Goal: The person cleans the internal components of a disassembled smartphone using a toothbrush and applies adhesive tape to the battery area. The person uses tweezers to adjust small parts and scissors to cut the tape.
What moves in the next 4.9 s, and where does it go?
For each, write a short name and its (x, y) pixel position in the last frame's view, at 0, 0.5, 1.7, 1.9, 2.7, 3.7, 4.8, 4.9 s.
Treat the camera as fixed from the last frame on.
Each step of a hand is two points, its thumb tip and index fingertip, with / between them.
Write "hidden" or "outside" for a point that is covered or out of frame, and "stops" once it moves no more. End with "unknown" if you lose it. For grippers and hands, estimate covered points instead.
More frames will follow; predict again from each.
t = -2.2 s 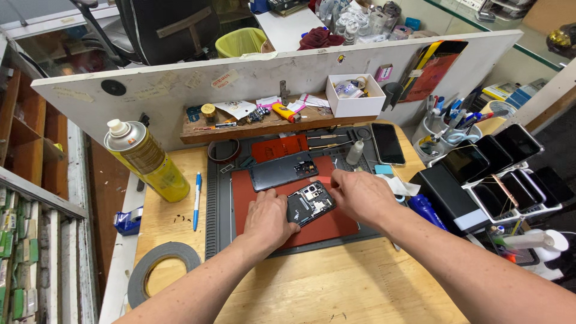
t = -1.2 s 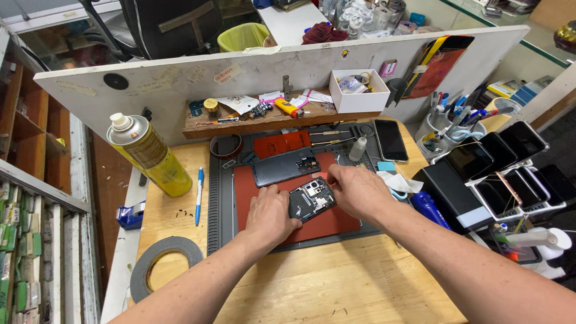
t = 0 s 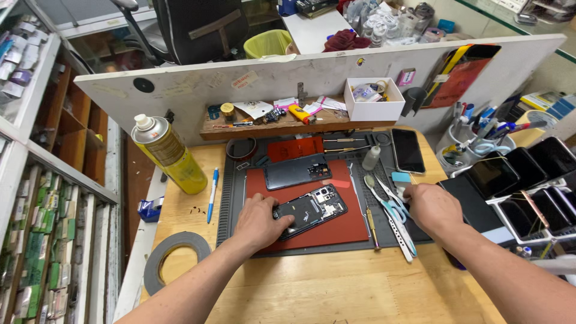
crumpled white tissue: (401, 193) (292, 196) (86, 120) (91, 119) (226, 146) (311, 176) (283, 208) (274, 210)
left hand: (291, 220)/(274, 204) (290, 191)/(296, 196) (148, 137)/(128, 125) (152, 138)/(141, 128) (199, 189)/(197, 180) (292, 228)/(275, 205) (275, 231)/(265, 213) (275, 232)/(268, 213)
right hand: (412, 200)/(405, 195) (294, 204)/(298, 201) (128, 122)/(130, 116) (133, 122)/(136, 117) (246, 147)/(254, 145) (321, 180)/(325, 177) (291, 214)/(295, 203) (285, 213)/(288, 206)

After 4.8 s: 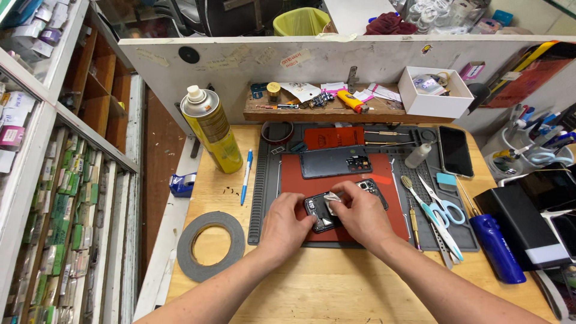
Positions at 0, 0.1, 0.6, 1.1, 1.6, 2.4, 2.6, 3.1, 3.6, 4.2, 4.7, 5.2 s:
opened black smartphone: (342, 205) (346, 202) (366, 195) (353, 204) (353, 204) (352, 204) (353, 204) (354, 207) (337, 207) stops
crumpled white tissue: (332, 198) (323, 199) (323, 195) (383, 170) (387, 186) (391, 203) (378, 212) hidden hidden (420, 214) stops
gray adhesive tape roll: (211, 246) (211, 246) (211, 246) (211, 246) (211, 246) (211, 246) (211, 246) (211, 246) (218, 245) (268, 205) (287, 188) (288, 211)
left hand: (313, 219)/(303, 199) (313, 220)/(306, 200) (327, 229)/(320, 214) (329, 227)/(320, 210) (329, 228)/(321, 214) (327, 229)/(317, 211) (329, 227)/(319, 208) (326, 237)/(316, 212) (208, 226)/(205, 216) (267, 189)/(262, 184) (303, 197)/(291, 183) (298, 187)/(297, 183)
right hand: (331, 203)/(335, 192) (325, 202)/(327, 194) (327, 195)/(328, 193) (381, 167)/(383, 168) (385, 185)/(390, 187) (390, 203)/(395, 202) (375, 215)/(380, 215) (411, 197)/(417, 198) (369, 172)/(374, 166) (295, 190)/(291, 182) (302, 176)/(299, 172) (387, 180)/(390, 176)

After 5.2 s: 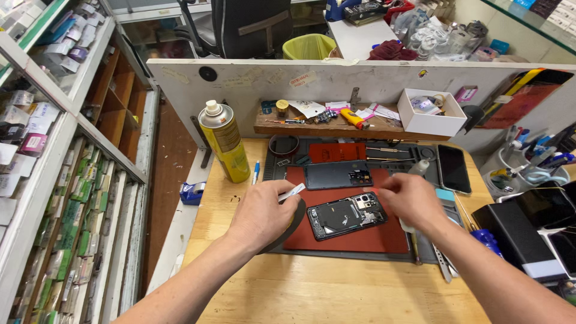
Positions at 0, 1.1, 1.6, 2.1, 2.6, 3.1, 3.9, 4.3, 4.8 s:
gray adhesive tape roll: (286, 221) (276, 226) (270, 229) (269, 232) (271, 234) (268, 226) (276, 229) (271, 233) (271, 237)
light blue scissors: hidden (367, 209) (318, 218) (315, 219) (314, 220) (309, 215) (309, 216) stops
left hand: (296, 197)/(295, 194) (283, 196)/(288, 181) (279, 199)/(283, 180) (277, 202)/(283, 184) (275, 196)/(284, 188) (270, 188)/(274, 189) (280, 190)/(283, 191) (277, 196)/(280, 197) (274, 198)/(275, 199)
right hand: (381, 193)/(384, 190) (367, 213)/(356, 207) (323, 223)/(311, 220) (318, 226)/(308, 221) (315, 229)/(305, 221) (313, 221)/(306, 211) (306, 221)/(299, 211) stops

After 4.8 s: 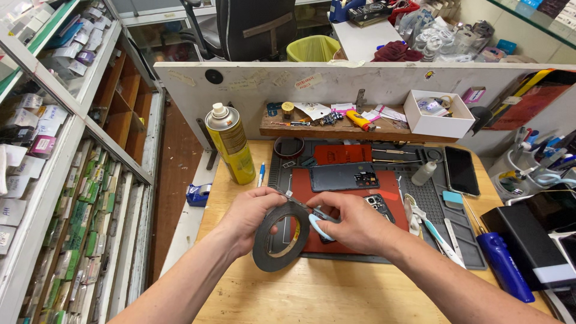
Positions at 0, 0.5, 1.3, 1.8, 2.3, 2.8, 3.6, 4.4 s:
gray adhesive tape roll: (281, 237) (279, 238) (234, 256) stops
light blue scissors: (315, 219) (315, 217) (306, 214) (315, 221) (359, 231) (472, 227) (454, 231) (454, 231)
metal tweezers: (443, 252) (443, 252) (443, 252) (443, 252) (443, 252) (443, 252) hidden (379, 209)
white and teal toothbrush: (434, 231) (434, 231) (434, 231) (434, 231) (434, 231) (434, 231) (428, 242) (429, 240)
small white-backed tape piece: hidden (289, 195) (289, 200) (294, 210) (325, 208) (328, 198) (323, 209) (310, 209)
left hand: (283, 198)/(283, 199) (283, 202)/(284, 202) (225, 218)/(224, 219) (289, 209)/(291, 205) (320, 207)/(321, 204) (329, 200)/(328, 203) (323, 213)/(322, 214) (308, 211)/(311, 211)
right hand: (313, 225)/(306, 213) (317, 224)/(310, 210) (318, 225)/(312, 208) (326, 233)/(317, 213) (354, 242)/(350, 223) (462, 241)/(467, 233) (437, 241)/(436, 238) (369, 211)/(373, 204)

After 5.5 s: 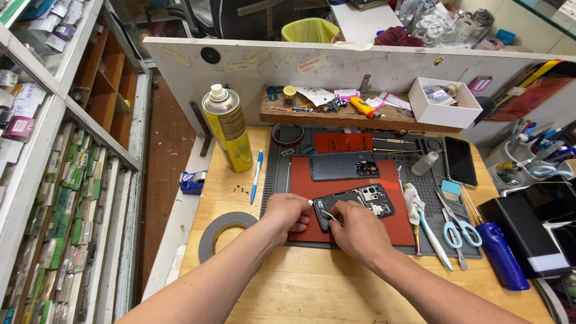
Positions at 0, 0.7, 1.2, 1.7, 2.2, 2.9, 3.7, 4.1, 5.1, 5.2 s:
metal tweezers: (330, 216) (333, 217) (336, 208) (330, 209) (328, 205) (338, 202) (342, 208) (344, 219) (358, 236) (358, 236)
small white-backed tape piece: (311, 202) (312, 205) (318, 202) (313, 199) (316, 201) (320, 198) (331, 201) (331, 213) (336, 199) (337, 198)
left hand: (308, 207)/(310, 205) (308, 206)/(310, 209) (313, 202)/(314, 206) (308, 199)/(312, 203) (313, 199)/(314, 204) (317, 200)/(319, 201) (319, 210)/(316, 198) (320, 203)/(318, 199) (315, 194)/(321, 191) (321, 208)/(326, 191)
right hand: (332, 223)/(335, 216) (332, 223)/(334, 216) (339, 213)/(340, 210) (330, 212)/(328, 212) (328, 210)/(327, 207) (339, 209)/(336, 208) (344, 213)/(340, 213) (348, 227)/(343, 226) (350, 216)/(344, 215) (350, 215)/(346, 214)

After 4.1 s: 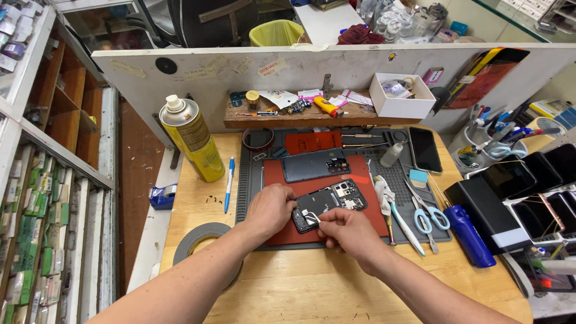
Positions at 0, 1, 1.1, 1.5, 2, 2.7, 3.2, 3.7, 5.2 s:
metal tweezers: (315, 218) (328, 232) (328, 232) (333, 231) (333, 230) (331, 229) (332, 235) (325, 249) (302, 210)
black charging coil sheet: (320, 204) (320, 204) (320, 204) (320, 204) (320, 204) (320, 204) (319, 202) (314, 187) (270, 186)
small white-backed tape piece: (304, 212) (307, 198) (308, 197) (314, 197) (316, 197) (314, 196) (312, 203) hidden hidden
left hand: (294, 204)/(291, 201) (288, 196)/(294, 192) (295, 209)/(299, 192) (300, 212)/(299, 201) (296, 205)/(298, 199) (296, 204)/(297, 200) (302, 198)/(299, 197) (294, 183)/(295, 182) (290, 207)/(286, 205)
right hand: (322, 225)/(318, 225) (322, 213)/(317, 213) (322, 212)/(318, 212) (329, 212)/(323, 210) (330, 211)/(325, 211) (328, 212)/(323, 212) (325, 217)/(321, 217) (313, 233)/(311, 237) (304, 215)/(304, 218)

